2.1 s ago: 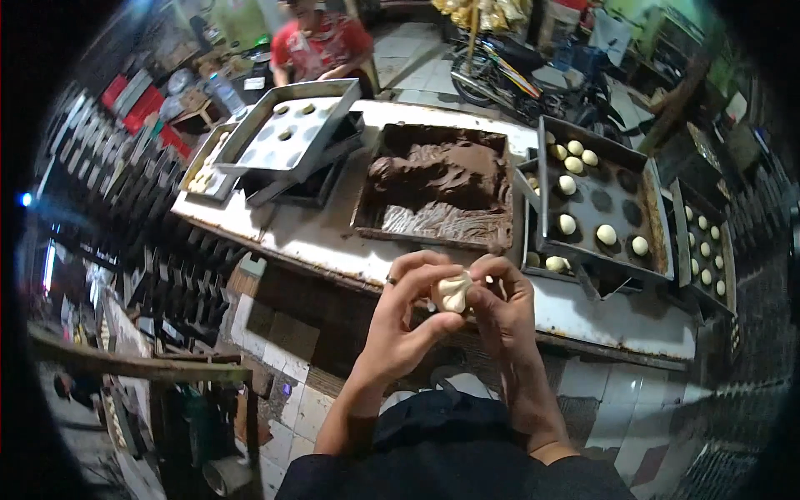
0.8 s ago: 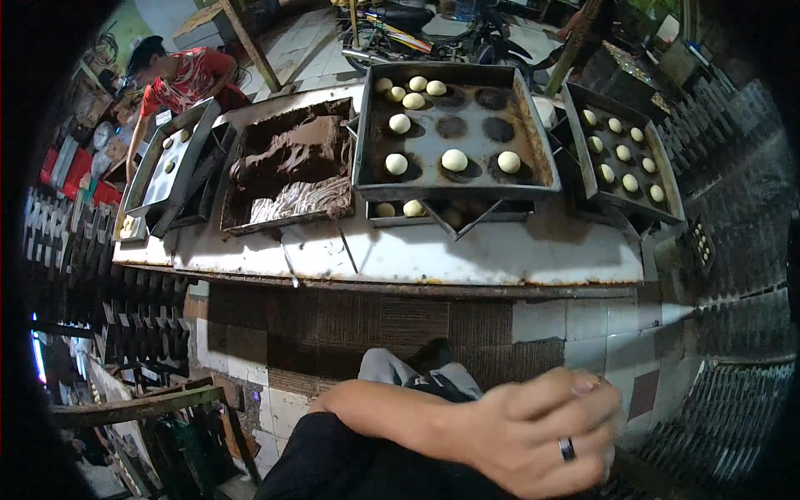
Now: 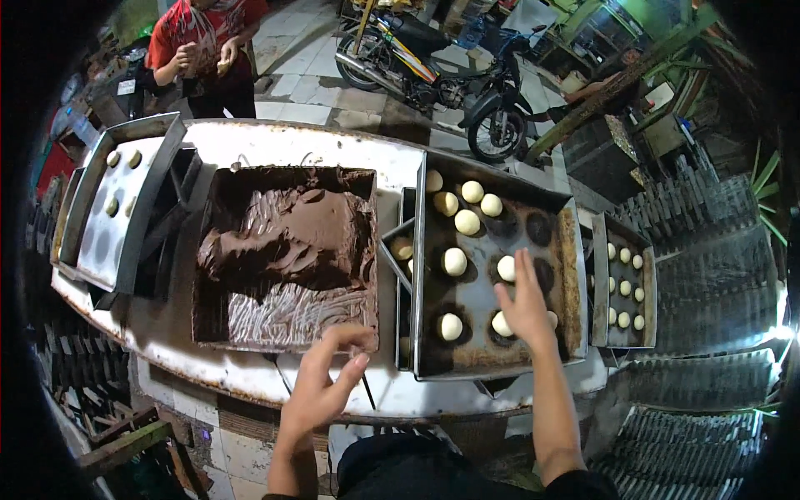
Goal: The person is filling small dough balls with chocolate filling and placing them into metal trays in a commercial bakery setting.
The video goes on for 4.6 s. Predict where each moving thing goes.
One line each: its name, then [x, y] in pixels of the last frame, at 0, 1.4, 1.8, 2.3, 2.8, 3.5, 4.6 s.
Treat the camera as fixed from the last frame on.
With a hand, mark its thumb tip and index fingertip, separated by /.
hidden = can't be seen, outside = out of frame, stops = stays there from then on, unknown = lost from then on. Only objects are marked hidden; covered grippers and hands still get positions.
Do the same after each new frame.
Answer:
pale dough ball: [468, 221] [337, 479] [264, 447] [172, 343] [237, 327] [320, 424] hidden
chocolate-coated metal spoon: [365, 382] [365, 382] [376, 344] [322, 286] [267, 301] [366, 366] [366, 366]
left hand: [373, 361]/[374, 336] [343, 455]/[356, 462] [264, 442]/[266, 419] [181, 342]/[191, 335] [252, 328]/[261, 325] [324, 435]/[324, 401] outside
right hand: [504, 283]/[520, 252] [341, 475]/[345, 459] [368, 355]/[383, 344] [324, 290]/[326, 284] [272, 314]/[273, 312] [347, 420]/[337, 400] outside

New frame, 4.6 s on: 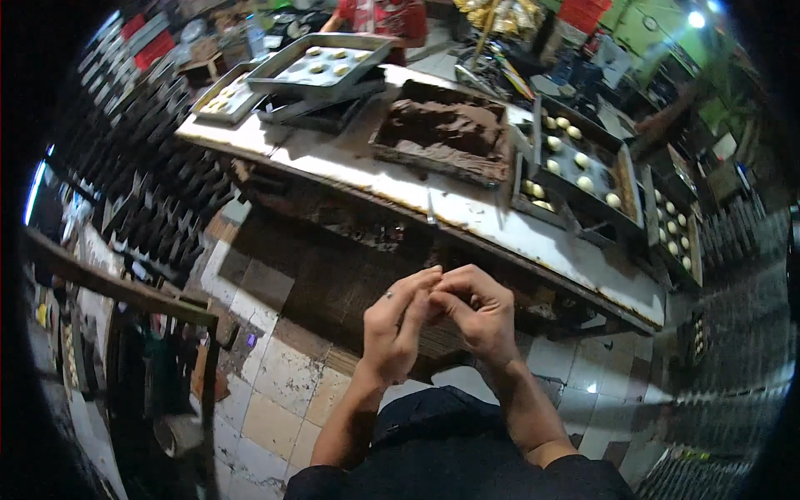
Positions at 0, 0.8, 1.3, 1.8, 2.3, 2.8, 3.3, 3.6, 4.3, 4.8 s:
pale dough ball: [562, 122] [562, 122] [562, 122] [564, 137] [589, 204] [470, 236] [390, 186] [353, 150] [432, 158] [463, 181]
chocolate-coated metal spoon: [486, 204] [486, 204] [486, 204] [486, 204] [486, 204] [485, 198] [475, 154] [470, 159] [462, 187] [478, 198]
left hand: [422, 291]/[433, 274] [670, 296]/[674, 279] [587, 182]/[587, 173] [570, 159]/[571, 156] [591, 210]/[589, 206] [464, 228]/[471, 231] [390, 183]/[396, 188] [358, 154]/[360, 155] [425, 153]/[436, 155] [452, 183]/[456, 185]
right hand: [436, 302]/[436, 286] [675, 289]/[650, 270] [605, 180]/[606, 173] [566, 141]/[572, 140] [613, 210]/[608, 207] [485, 213]/[494, 204] [475, 160]/[476, 156] [472, 160]/[471, 158] [467, 189]/[470, 189] [474, 196]/[470, 184]

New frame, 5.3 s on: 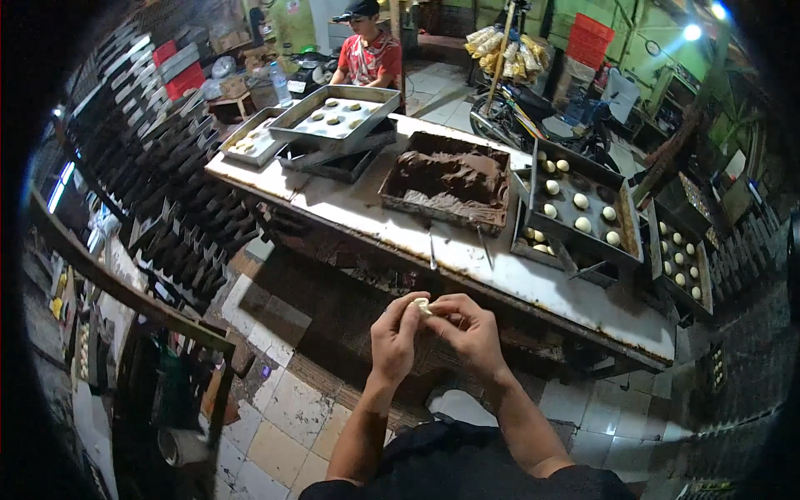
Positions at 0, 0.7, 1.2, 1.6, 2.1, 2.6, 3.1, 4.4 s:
pale dough ball: [422, 307] hidden hidden [615, 269] [593, 179] [601, 189] stops
pale dough ball: [562, 165] [562, 165] [562, 165] [562, 165] [562, 165] [539, 179] [474, 272] [399, 202]
chocolate-coated metal spoon: [484, 246] [484, 246] [484, 246] [484, 246] [484, 246] [484, 246] [484, 246] [448, 190]
left hand: [424, 310]/[428, 296] [531, 356]/[532, 360] [637, 325]/[635, 322] [608, 282]/[617, 263] [503, 184]/[504, 178] [524, 200]/[525, 196] [481, 275]/[484, 280] [399, 198]/[404, 202]
right hand: [435, 317]/[434, 310] [535, 368]/[534, 361] [632, 329]/[617, 322] [611, 281]/[602, 276] [588, 182]/[591, 179] [540, 187]/[545, 182] [496, 250]/[490, 254] [454, 202]/[454, 196]

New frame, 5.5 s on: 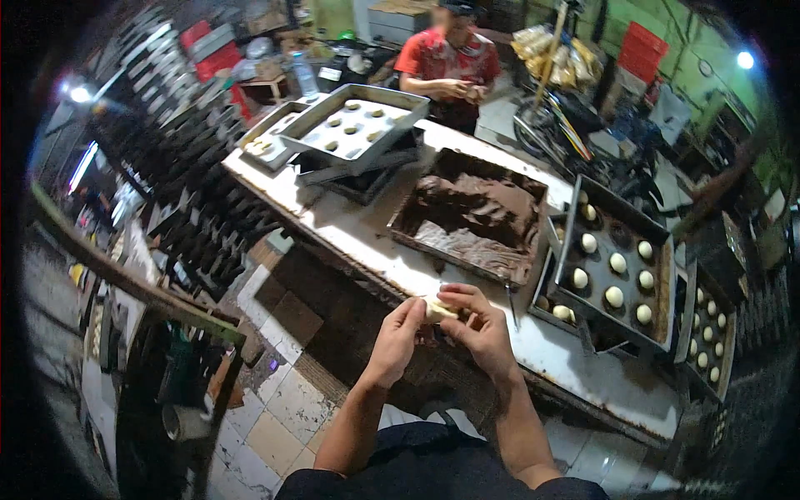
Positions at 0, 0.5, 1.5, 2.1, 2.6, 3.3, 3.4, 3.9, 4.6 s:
pale dough ball: [436, 309] [328, 420] hidden [617, 273] [623, 233] stops
pale dough ball: [589, 212] [589, 212] [589, 212] [589, 212] [580, 230] [564, 260] [563, 290] [513, 392] [368, 297]
small pale dough piece: [579, 195] [579, 195] [579, 195] [579, 195] [583, 200] [650, 308] [696, 380] [664, 382] [632, 382]
left hand: [422, 306]/[435, 298] [316, 426]/[326, 408] [613, 444]/[604, 440] [594, 342]/[588, 315] [566, 266]/[557, 239] [576, 243]/[582, 237] [571, 271]/[581, 269] [527, 395]/[533, 382] [357, 288]/[369, 288]
right hand: [445, 321]/[442, 301] [336, 430]/[335, 419] [607, 439]/[613, 423] [625, 279]/[624, 262] [587, 206]/[591, 198] [646, 301]/[664, 270] [688, 367]/[699, 364] [557, 395]/[555, 389] [512, 309]/[525, 300]

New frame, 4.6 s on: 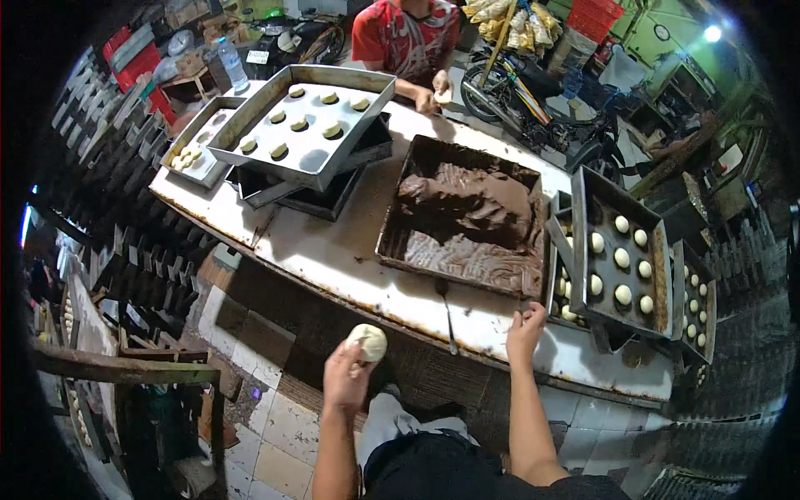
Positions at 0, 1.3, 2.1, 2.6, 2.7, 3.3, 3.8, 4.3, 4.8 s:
pale dough ball: [366, 343] [326, 305] [471, 275] [465, 366] [429, 399] [509, 454] [611, 438] [626, 374] [631, 298]
chocolate-coated metal spoon: [524, 304] [479, 259] [506, 299] [526, 321] stops
left hand: [355, 340]/[366, 333] [316, 299]/[327, 298] [450, 269]/[463, 267] [465, 384]/[467, 350] [419, 394]/[433, 374] [503, 443]/[514, 428] [609, 422]/[598, 425] [632, 400]/[621, 398] [629, 301]/[640, 275]
right hand: [517, 314]/[530, 304] [492, 257]/[486, 249] [512, 307]/[515, 308] [483, 380]/[482, 351] [452, 420]/[450, 399] [513, 468]/[517, 458] [612, 438]/[614, 432] [630, 400]/[633, 383] [634, 303]/[620, 295]

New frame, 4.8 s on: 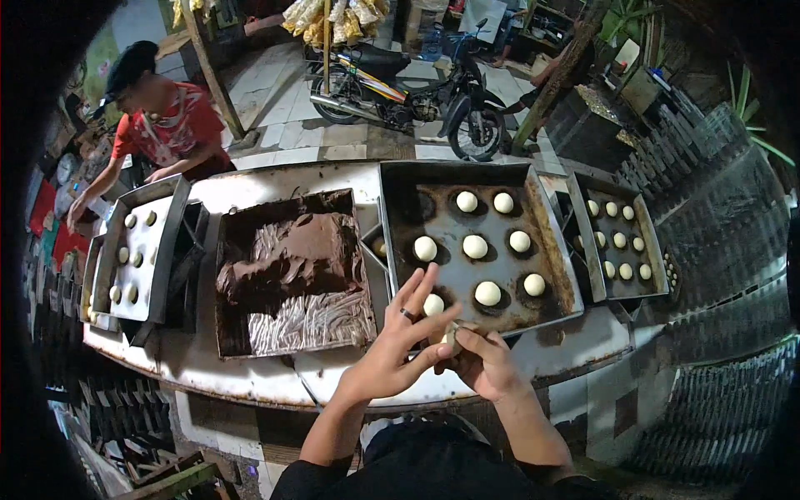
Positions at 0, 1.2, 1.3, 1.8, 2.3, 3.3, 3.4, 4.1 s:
pale dough ball: [475, 246] [475, 246] [463, 251] [530, 196] [635, 232] [626, 229] [626, 229] hidden
pale dough ball: [520, 241] [520, 241] [509, 247] [567, 217] [644, 253] [636, 245] [636, 245] hidden
pale dough ball: [504, 203] [504, 203] [497, 208] [577, 177] [665, 239] [663, 246] [663, 246] hidden
pale dough ball: [466, 201] [466, 201] [461, 206] [548, 155] [659, 223] [659, 234] [659, 234] hidden
pale dough ball: [452, 335] [428, 197] [427, 203] [532, 136] [663, 211] [659, 227] [659, 227] hidden
dark stained metal baking tray: [475, 249] [467, 252] [451, 257] [510, 202] [619, 232] [620, 231] [620, 231] hidden
pale dough ball: hidden hidden hidden hidden hidden [483, 268] [497, 306] [544, 492]
left hand: [445, 344]/[455, 301] [366, 320]/[368, 305] [373, 329]/[372, 314] [535, 375]/[523, 364] [544, 360]/[537, 351] [492, 291]/[488, 283] [511, 302]/[508, 293] [555, 486]/[554, 482]
right hand: [468, 332]/[444, 328] [559, 287]/[568, 271] [547, 307]/[542, 287] [590, 300]/[581, 277] [646, 300]/[642, 283] outside outside outside

